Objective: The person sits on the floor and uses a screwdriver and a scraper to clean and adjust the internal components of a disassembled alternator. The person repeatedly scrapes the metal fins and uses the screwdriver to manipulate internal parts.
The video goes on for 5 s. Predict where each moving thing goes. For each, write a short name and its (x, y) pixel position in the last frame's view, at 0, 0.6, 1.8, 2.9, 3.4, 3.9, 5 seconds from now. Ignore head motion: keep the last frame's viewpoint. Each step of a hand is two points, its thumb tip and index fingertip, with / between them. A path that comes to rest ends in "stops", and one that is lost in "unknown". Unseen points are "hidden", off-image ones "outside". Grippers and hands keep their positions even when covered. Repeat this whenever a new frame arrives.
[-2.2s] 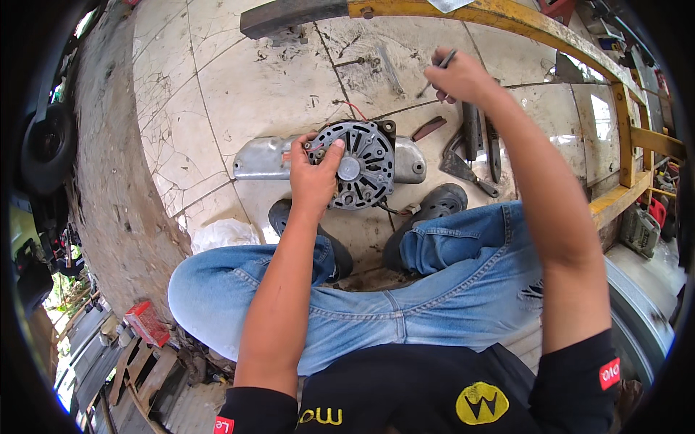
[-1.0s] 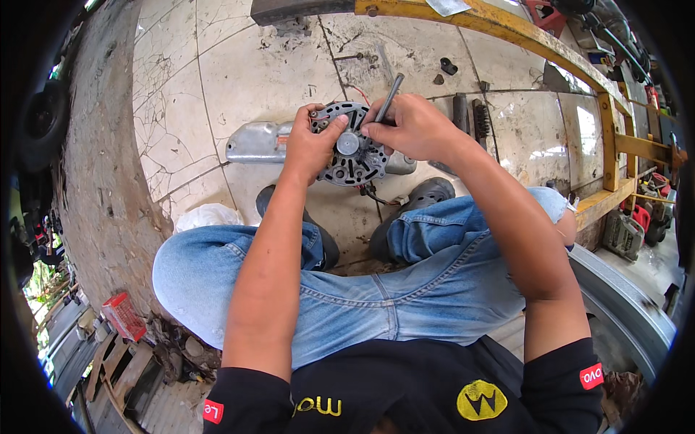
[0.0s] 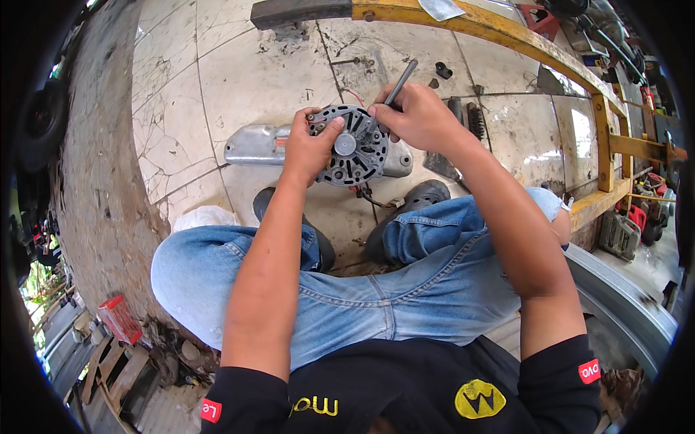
thin metal screwdriver: (392, 95) (414, 136) (401, 134) (416, 147) (416, 143) (420, 132) (432, 122)
right hand: (373, 110)/(377, 115) (388, 146)/(387, 142) (384, 149)/(374, 141) (395, 149)/(385, 141) (396, 143)/(386, 135) (400, 136)/(392, 130) (412, 140)/(405, 135)

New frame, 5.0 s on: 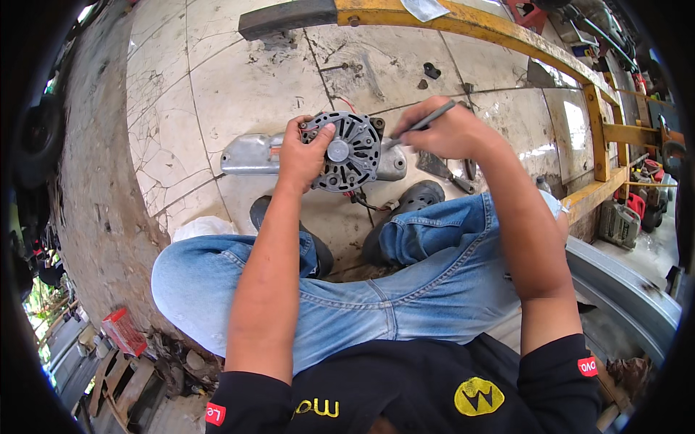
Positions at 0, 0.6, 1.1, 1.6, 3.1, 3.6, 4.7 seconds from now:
thin metal screwdriver: (420, 124) (403, 134) (431, 125) (406, 127) (399, 82) (392, 81) (416, 142)
left hand: (331, 126)/(314, 120) (330, 126)/(312, 121) (329, 125)/(310, 121) (327, 124)/(309, 120) (300, 113)/(315, 119) (281, 110)/(324, 115) (332, 131)/(306, 127)
right hand: (401, 142)/(394, 138) (393, 147)/(383, 142) (408, 144)/(400, 140) (386, 146)/(377, 141) (370, 91)/(373, 96) (368, 80)/(376, 91) (397, 157)/(388, 155)

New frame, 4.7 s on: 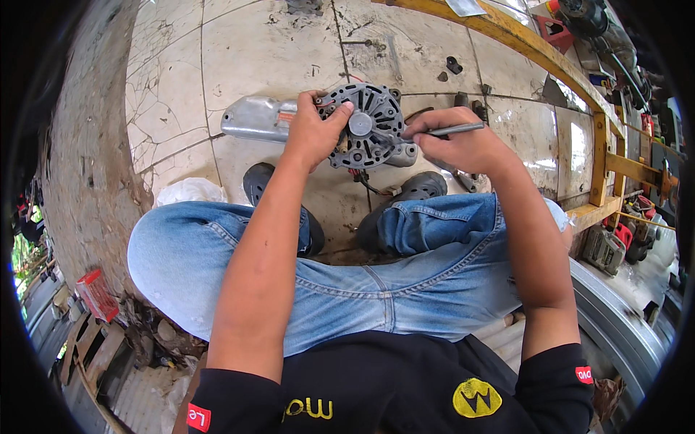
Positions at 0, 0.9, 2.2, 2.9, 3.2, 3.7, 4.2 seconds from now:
thin metal screwdriver: (441, 131) (444, 106) (447, 84) (425, 71) (399, 59) (411, 45) (416, 58)
left hand: (351, 105)/(321, 97) (336, 122)/(304, 131) (334, 127)/(314, 113) (337, 124)/(318, 103) (346, 126)/(332, 104) stops
right hand: (419, 143)/(409, 139) (417, 108)/(411, 105) (428, 79)/(426, 88) (403, 65)/(406, 79) (375, 60)/(384, 71) (386, 41)/(395, 56) (398, 55)/(402, 67)

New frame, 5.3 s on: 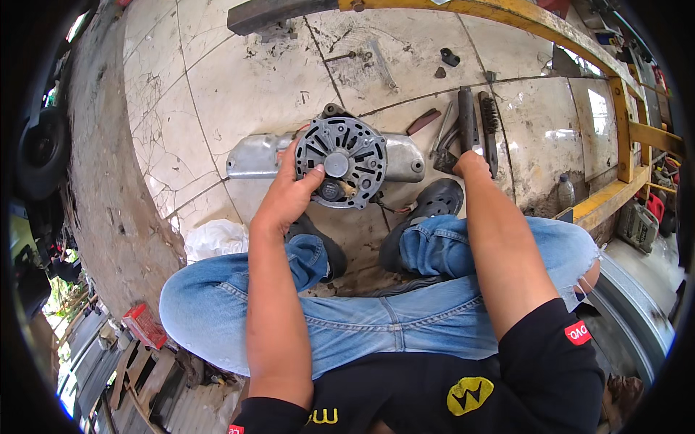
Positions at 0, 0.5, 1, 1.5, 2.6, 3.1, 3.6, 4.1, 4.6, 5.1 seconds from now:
round silver alternator: (339, 163) (350, 154) stops
wide-blade scraper with dark handle: (453, 165) (462, 143) (440, 128) (426, 156) (424, 149) (424, 149) (422, 149) (418, 151) (430, 151) (429, 149)
left hand: (323, 167)/(305, 136) (332, 151)/(312, 130) (334, 129)/(315, 126) (336, 128)/(320, 118) (332, 127)/(322, 122) (335, 125)/(317, 120) stops
right hand: (461, 171)/(467, 163) (466, 140)/(461, 136) (443, 120)/(447, 72) (414, 154)/(411, 107) (409, 147)/(419, 128) (400, 150)/(423, 129) (400, 154)/(425, 132) (406, 149)/(415, 119) (397, 143)/(419, 115) (398, 143)/(418, 121)

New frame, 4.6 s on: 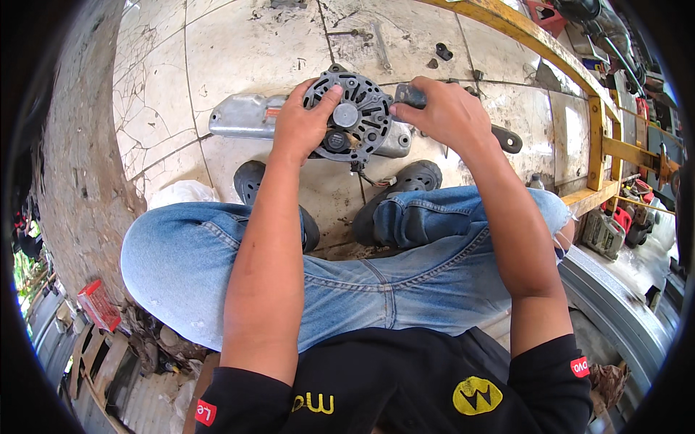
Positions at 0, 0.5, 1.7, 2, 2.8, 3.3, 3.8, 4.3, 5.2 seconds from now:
round silver alternator: (346, 116) (346, 117) (348, 119) (351, 117) (353, 116) (353, 118) (365, 118) (366, 113) (374, 109)
wide-blade scraper with dark handle: (434, 112) (434, 111) (433, 113) (442, 112) (432, 128) (431, 130) (431, 121) (438, 109) (445, 92)
left hand: (340, 88)/(319, 86) (340, 89)/(316, 86) (338, 92)/(316, 87) (341, 90)/(321, 85) (343, 90)/(321, 84) (343, 91)/(323, 85) (353, 90)/(327, 85) stops
right hand: (395, 110)/(416, 91) (396, 111)/(415, 95) (394, 114)/(409, 96) (402, 110)/(420, 92) (408, 129)/(408, 115) (407, 132)/(406, 116) (415, 136)/(411, 104) (421, 118)/(430, 80) (415, 77)/(420, 68)

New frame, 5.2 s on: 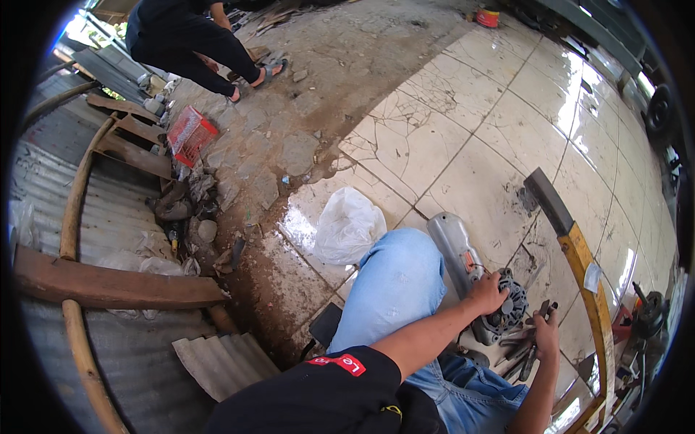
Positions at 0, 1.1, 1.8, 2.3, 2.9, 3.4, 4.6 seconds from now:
round silver alternator: (503, 307) (484, 301) (492, 303) stops
wide-blade scraper with dark handle: (540, 331) (523, 340) (514, 339) (520, 334) stops
right hand: (537, 312)/(541, 309) (520, 327)/(528, 320) (509, 327)/(520, 325) (516, 322)/(528, 323) (510, 325)/(520, 330) stops

